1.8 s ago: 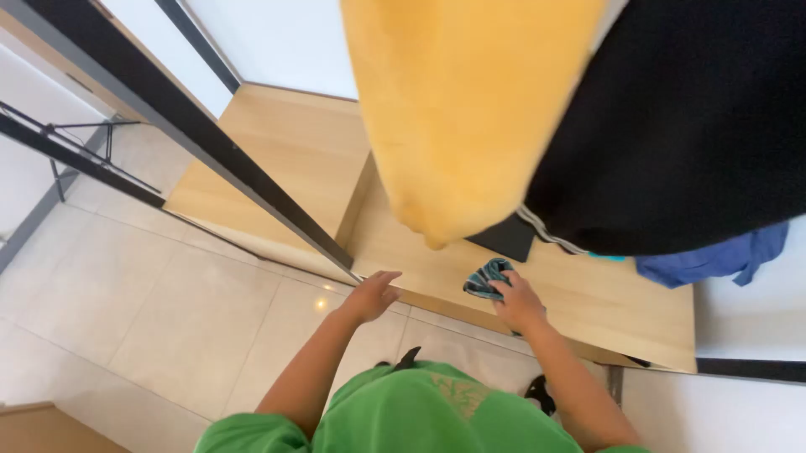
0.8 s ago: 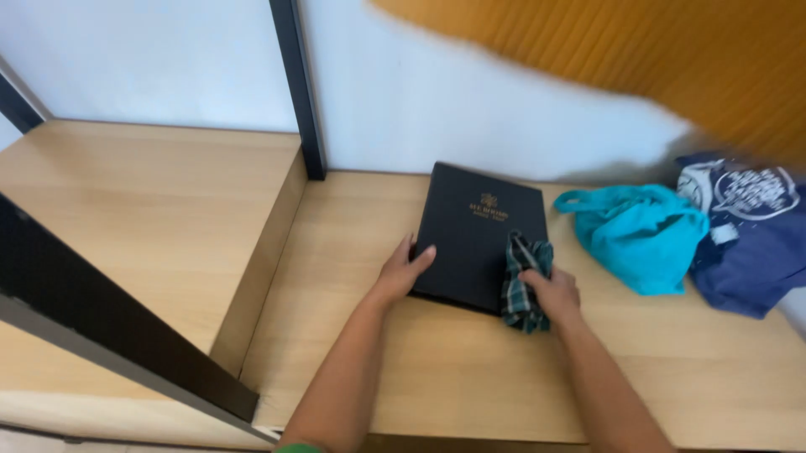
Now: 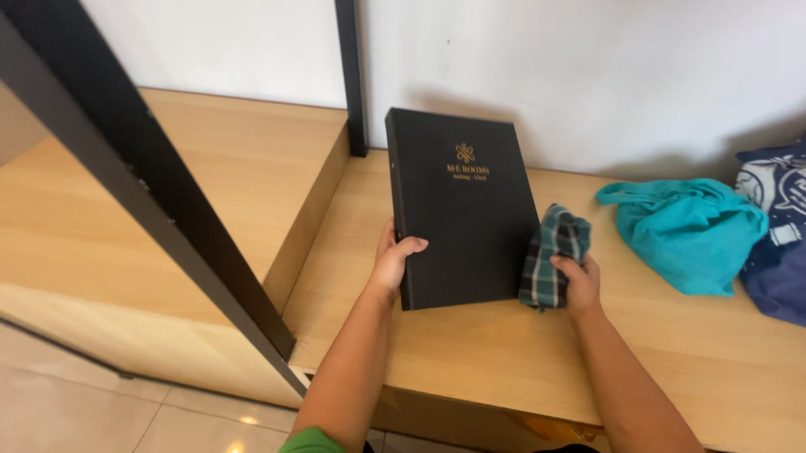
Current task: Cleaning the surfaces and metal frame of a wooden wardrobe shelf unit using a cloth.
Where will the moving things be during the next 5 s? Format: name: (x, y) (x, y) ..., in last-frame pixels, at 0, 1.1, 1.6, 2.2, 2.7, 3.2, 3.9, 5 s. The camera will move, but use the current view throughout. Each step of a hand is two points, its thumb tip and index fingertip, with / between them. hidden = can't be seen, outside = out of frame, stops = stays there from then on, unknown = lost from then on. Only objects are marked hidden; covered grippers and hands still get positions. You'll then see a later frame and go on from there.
teal and black plaid cloth: (554, 257) (632, 274) (502, 418) (433, 360) (398, 287) (464, 193) (516, 207) (708, 332)
black folder with gold lettering: (461, 208) (296, 226) stops
left hand: (420, 244)/(416, 211) (381, 264)/(330, 247) (371, 346)/(297, 374) (370, 343)/(318, 347) (360, 352)/(313, 355) (339, 338)/(294, 335) (345, 328)/(296, 321) (359, 320)/(289, 312)
right hand: (556, 259)/(556, 246) (624, 274)/(626, 253) (502, 414)/(469, 406) (453, 361)/(428, 356) (413, 305)/(390, 283) (449, 191)/(458, 196) (499, 217)/(502, 198) (691, 352)/(696, 327)

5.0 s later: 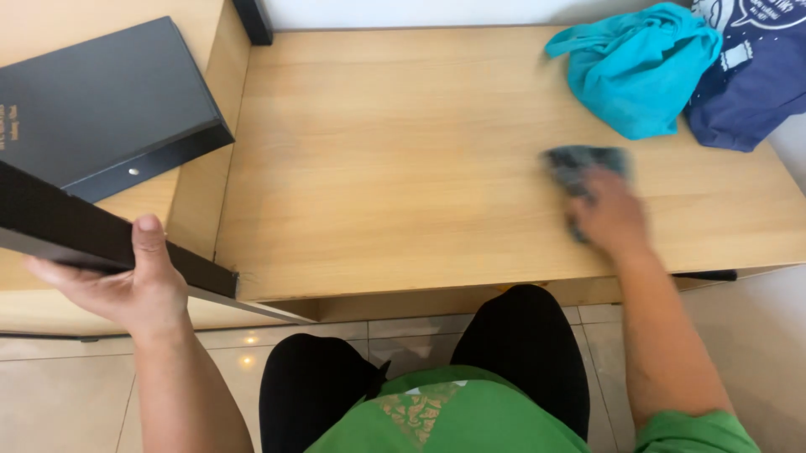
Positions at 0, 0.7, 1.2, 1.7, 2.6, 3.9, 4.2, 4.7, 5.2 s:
teal and black plaid cloth: (584, 176) (528, 105) (354, 163) (309, 281) (540, 128) stops
black folder with gold lettering: (94, 113) (94, 113) (94, 113) (94, 113) (62, 105) (360, 122) (330, 108) (321, 104) (321, 104)
turquoise cloth bag: (639, 69) (639, 69) (639, 69) (639, 69) (639, 69) (639, 69) (639, 69) (639, 69) (645, 42)
left hand: (140, 215)/(47, 218) (131, 199)/(51, 195) (131, 193)/(51, 186) (114, 202)/(44, 195) (157, 267)/(49, 282) (330, 214)/(307, 162) (322, 195)/(318, 162) (387, 204)/(372, 149) (399, 195)/(388, 152)
right hand: (575, 200)/(585, 174) (480, 123)/(500, 106) (385, 185)/(371, 159) (377, 281)/(351, 266) (195, 139)/(201, 128) (426, 128)/(428, 120) (409, 153)/(424, 131) (693, 64)/(758, 38) (633, 58)/(651, 61)

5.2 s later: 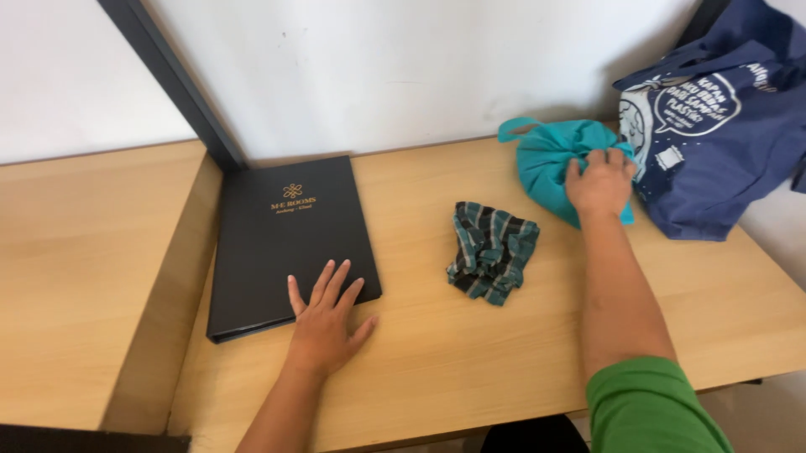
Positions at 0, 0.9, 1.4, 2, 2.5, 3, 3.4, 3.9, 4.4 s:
teal and black plaid cloth: (492, 250) (492, 250) (492, 250) (492, 250) (492, 250) (492, 250) (492, 250) (492, 250) (525, 256)
turquoise cloth bag: (567, 166) (280, 176) (322, 119) stops
navy tote bag with white print: (715, 126) (715, 126) (715, 126) (675, 139) (654, 154) (526, 142) (284, 187) (283, 200) (283, 200)
left hand: (374, 319)/(359, 279) (357, 316)/(348, 276) (344, 305)/(333, 271) (350, 302)/(337, 272) (354, 301)/(339, 272) (388, 312)/(389, 308) (406, 355)/(411, 332) (401, 323)/(397, 312) (396, 337)/(399, 304)
right hand: (573, 162)/(590, 162) (300, 165)/(310, 157) (535, 134)/(589, 95) (670, 125)/(737, 106) (693, 110)/(723, 120) (595, 51)/(633, 67) (273, 146)/(306, 160) (409, 225)/(415, 185) (540, 294)/(535, 268)

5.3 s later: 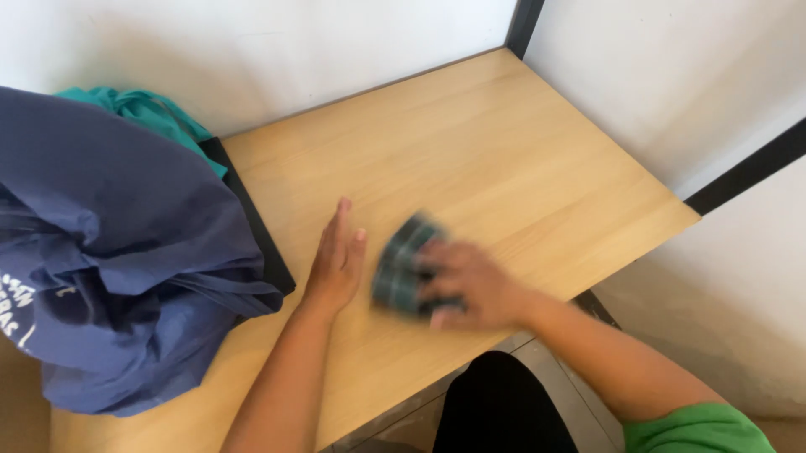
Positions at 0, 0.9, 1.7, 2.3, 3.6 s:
teal and black plaid cloth: (409, 268) (463, 96) (522, 102) (612, 174) (588, 218)
left hand: (360, 232)/(343, 200) (358, 250)/(338, 215) (365, 256)/(354, 233) (380, 257)/(373, 236) (390, 261)/(386, 230)
right hand: (435, 325)/(428, 298) (447, 112)/(460, 103) (501, 106)/(511, 99) (564, 179)/(588, 168) (552, 233)/(587, 216)

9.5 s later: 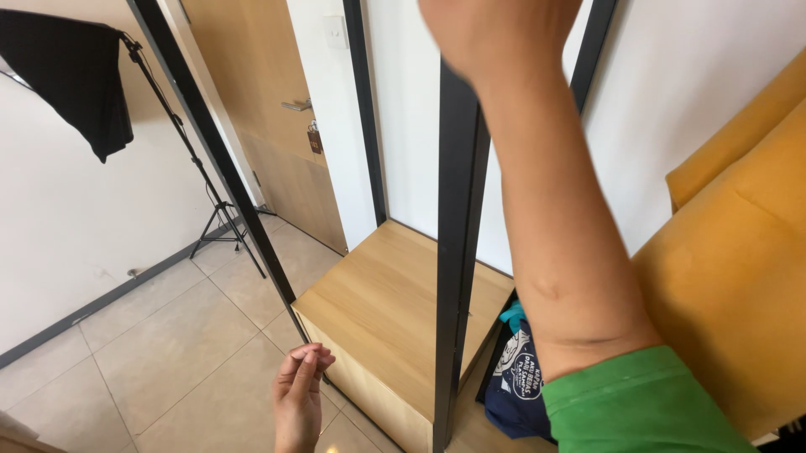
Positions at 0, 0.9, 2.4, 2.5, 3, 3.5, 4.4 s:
teal and black plaid cloth: hidden (429, 235) (407, 335) (366, 373) (470, 210) (406, 310) (373, 209)
left hand: (308, 356)/(318, 347) (314, 364)/(324, 357) (386, 414)/(366, 342) (404, 434)/(363, 338) (366, 410)/(331, 355) (287, 427)/(292, 413) (261, 431)/(268, 422)

